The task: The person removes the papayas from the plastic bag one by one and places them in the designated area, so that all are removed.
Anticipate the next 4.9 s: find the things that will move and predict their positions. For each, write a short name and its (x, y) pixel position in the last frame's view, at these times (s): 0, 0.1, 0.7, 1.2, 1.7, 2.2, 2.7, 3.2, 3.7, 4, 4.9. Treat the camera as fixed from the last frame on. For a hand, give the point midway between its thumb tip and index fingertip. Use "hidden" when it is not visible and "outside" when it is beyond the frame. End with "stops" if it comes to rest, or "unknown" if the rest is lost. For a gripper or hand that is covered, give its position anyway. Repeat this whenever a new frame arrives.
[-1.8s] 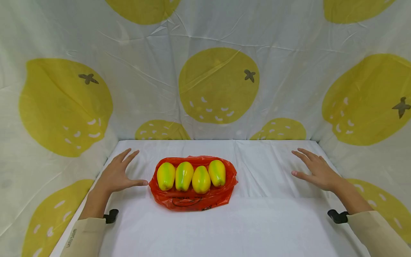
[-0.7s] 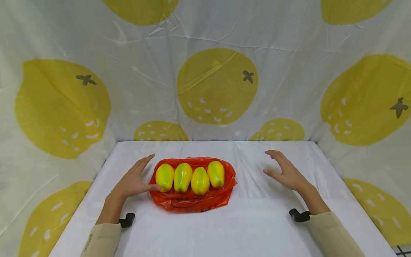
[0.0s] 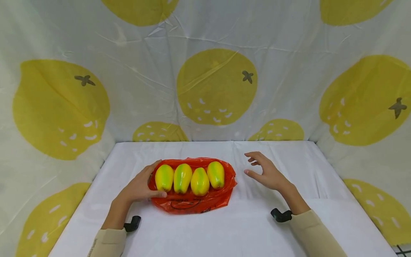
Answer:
yellow-green papaya: (216, 175) (216, 175) (216, 175) (216, 175) (215, 174) (217, 173) (219, 170) (223, 168) (230, 167) (235, 166) (244, 171)
right hand: (241, 164) (238, 165) (221, 168) (215, 171) (210, 174) (212, 173) (214, 170) (219, 168) (226, 166) (232, 166) (240, 173)

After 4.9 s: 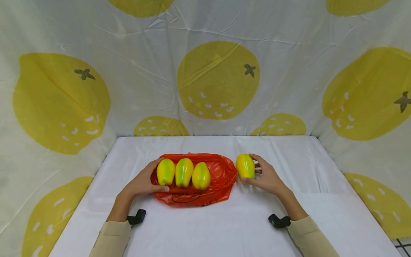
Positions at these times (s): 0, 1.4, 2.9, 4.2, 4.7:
right hand: (242, 168) (239, 172) (232, 162) (208, 167) (201, 167)

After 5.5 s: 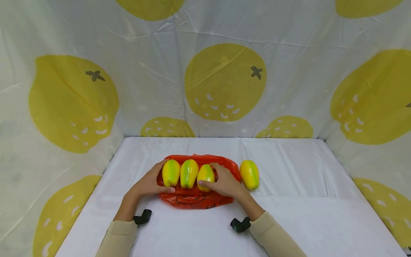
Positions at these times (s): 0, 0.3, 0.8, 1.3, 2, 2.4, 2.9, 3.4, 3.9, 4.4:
yellow-green papaya: (206, 178) (207, 177) (211, 172) (218, 170) (238, 162) (248, 162) (258, 163) (268, 163) (271, 165) (271, 169)
right hand: (200, 174) (201, 174) (204, 168) (212, 165) (233, 158) (244, 158) (254, 158) (264, 158) (267, 160) (267, 164)

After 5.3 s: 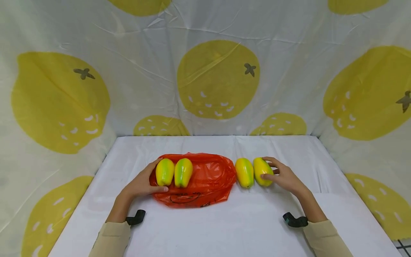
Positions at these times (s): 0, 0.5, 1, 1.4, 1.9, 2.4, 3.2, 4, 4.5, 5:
right hand: (258, 167) (259, 168) (259, 168) (261, 166) (268, 159) (269, 156) (247, 153) (221, 155) (208, 159) (197, 164)

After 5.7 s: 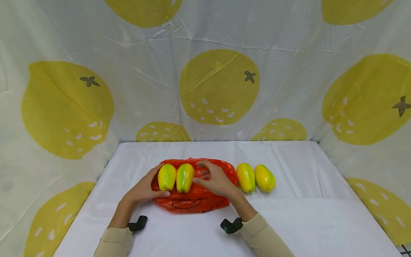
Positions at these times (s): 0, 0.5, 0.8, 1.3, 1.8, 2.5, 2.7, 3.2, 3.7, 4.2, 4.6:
yellow-green papaya: (185, 178) (185, 178) (185, 178) (186, 178) (185, 179) (192, 176) (195, 175) (203, 174) (213, 169) (221, 168) (232, 164)
right hand: (191, 173) (186, 172) (184, 171) (182, 173) (181, 174) (186, 171) (189, 171) (198, 169) (208, 164) (217, 162) (228, 158)

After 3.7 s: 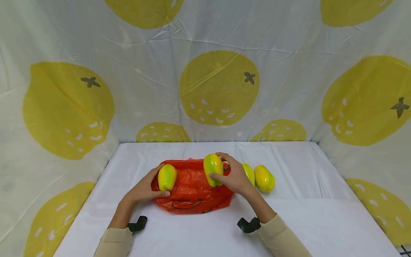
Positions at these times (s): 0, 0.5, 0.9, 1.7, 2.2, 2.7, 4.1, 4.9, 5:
yellow-green papaya: (213, 170) (221, 168) (232, 164) (256, 158) (272, 160) (283, 164) (281, 176) stops
right hand: (208, 165) (217, 162) (228, 159) (254, 152) (271, 152) (280, 157) (277, 169) stops

